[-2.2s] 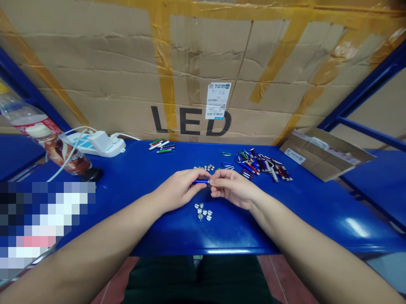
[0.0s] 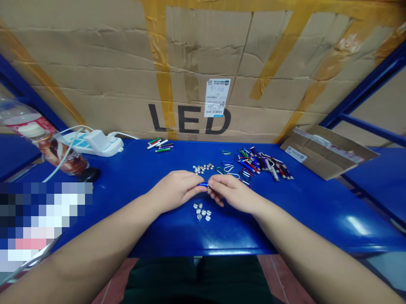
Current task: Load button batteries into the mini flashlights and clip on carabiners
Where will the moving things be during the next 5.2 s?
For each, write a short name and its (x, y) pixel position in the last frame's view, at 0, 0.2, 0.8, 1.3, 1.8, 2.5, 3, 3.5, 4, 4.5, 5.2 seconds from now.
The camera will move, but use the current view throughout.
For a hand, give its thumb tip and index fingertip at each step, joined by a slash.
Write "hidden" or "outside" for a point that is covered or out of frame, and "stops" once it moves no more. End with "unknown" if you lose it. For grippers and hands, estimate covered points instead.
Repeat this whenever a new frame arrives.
blue mini flashlight: (202, 184) (199, 183) (198, 172) (193, 172) (192, 176) (191, 176) (219, 167) (256, 162) hidden hidden hidden
blue carabiner: (226, 163) (226, 163) (225, 163) (224, 162) (206, 160) (204, 162) (232, 153) (257, 149) hidden hidden hidden
green mini flashlight: (163, 150) (163, 150) (163, 150) (163, 150) (163, 150) (163, 150) (163, 150) (163, 150) (163, 150) (163, 150) (174, 162)
left hand: (207, 189)/(202, 189) (205, 185)/(203, 189) (199, 172)/(200, 176) (196, 165)/(195, 166) (199, 166)/(199, 172) (200, 167)/(200, 173) (201, 174)/(202, 170) (200, 179)/(200, 177) (198, 181)/(200, 178) (166, 157)/(165, 149) (174, 163)/(172, 162)
right hand: (205, 183)/(210, 194) (207, 187)/(207, 191) (219, 169)/(217, 172) (228, 165)/(227, 164) (209, 162)/(210, 154) (207, 169)/(206, 164) (237, 147)/(230, 149) (258, 145)/(252, 145) (240, 157)/(238, 153) (241, 159)/(239, 159) (223, 164)/(219, 164)

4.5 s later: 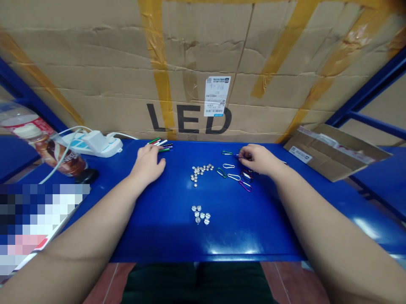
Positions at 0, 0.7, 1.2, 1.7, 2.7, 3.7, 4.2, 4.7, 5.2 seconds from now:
green mini flashlight: (163, 151) (172, 163) (189, 169) (192, 170) (190, 173) (188, 173) (192, 176) (193, 176) (185, 172)
left hand: (164, 158)/(163, 149) (172, 164)/(171, 163) (189, 171)/(193, 166) (192, 174)/(196, 170) (195, 176)/(197, 172) (194, 177)/(195, 173) (196, 180)/(198, 175) (196, 181)/(199, 177) (187, 173)/(189, 171)
right hand: (242, 159)/(239, 159) (222, 165)/(219, 165) (213, 169)/(213, 170) (208, 166)/(210, 168) (211, 167)/(209, 167) (222, 173)/(222, 174) (204, 173)/(206, 174) (203, 177)/(202, 179) (206, 178)/(199, 175)

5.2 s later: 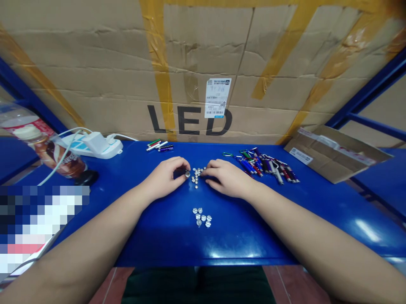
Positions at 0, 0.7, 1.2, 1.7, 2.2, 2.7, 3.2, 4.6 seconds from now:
green mini flashlight: (186, 173) (187, 174) (188, 175) (189, 176) stops
left hand: (188, 174)/(189, 172) (188, 176)/(190, 174) (191, 179)/(194, 176) (193, 180)/(195, 176) (193, 180)/(196, 176) (193, 181)/(197, 177) (194, 183)/(200, 179) (194, 181)/(198, 170)
right hand: (207, 179)/(200, 176) (200, 174)/(198, 175) (198, 177)/(196, 180) (205, 174)/(201, 175) (206, 178)/(205, 179) (212, 183)/(211, 184) (206, 175)/(207, 180) (227, 176)/(221, 173)

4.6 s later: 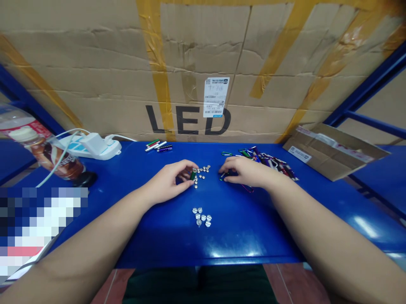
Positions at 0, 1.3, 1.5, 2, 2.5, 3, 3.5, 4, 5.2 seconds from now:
left hand: (193, 181)/(198, 170) (194, 178)/(199, 175) (197, 178)/(202, 177) (200, 179)/(201, 184) (199, 179)/(203, 180) (197, 179)/(200, 182) (198, 183)/(202, 182) (199, 181)/(202, 180) (199, 182)/(204, 179)
right hand: (227, 176)/(220, 172) (211, 183)/(206, 183) (207, 178)/(204, 177) (204, 179)/(206, 184) (198, 177)/(206, 175) (201, 179)/(199, 182) (198, 179)/(206, 184) (202, 177)/(208, 187) (199, 175)/(207, 186)

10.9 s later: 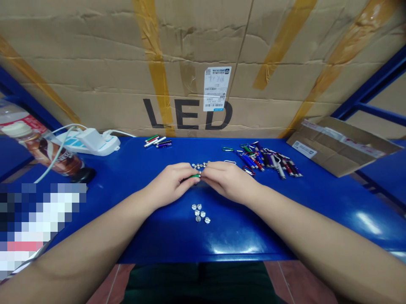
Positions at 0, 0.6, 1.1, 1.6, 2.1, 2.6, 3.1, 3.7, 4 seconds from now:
green mini flashlight: (195, 176) (197, 181) (195, 174) (196, 178) (198, 179) (187, 171) (185, 169) (188, 167) (189, 168)
green carabiner: hidden hidden hidden hidden hidden (224, 172) (218, 162) (201, 158) (200, 160)
left hand: (199, 179)/(201, 180) (200, 184)/(202, 186) (198, 178)/(200, 180) (199, 181)/(201, 183) (198, 182)/(203, 181) (195, 173)/(197, 170) (196, 168)/(197, 168) (200, 166)/(199, 168) (202, 168)/(198, 170)
right hand: (202, 177)/(204, 183) (198, 184)/(206, 187) (202, 177)/(202, 180) (200, 177)/(205, 186) (198, 178)/(204, 187) (231, 170)/(226, 167) (218, 166)/(215, 162) (204, 166)/(212, 159) (199, 167)/(205, 160)

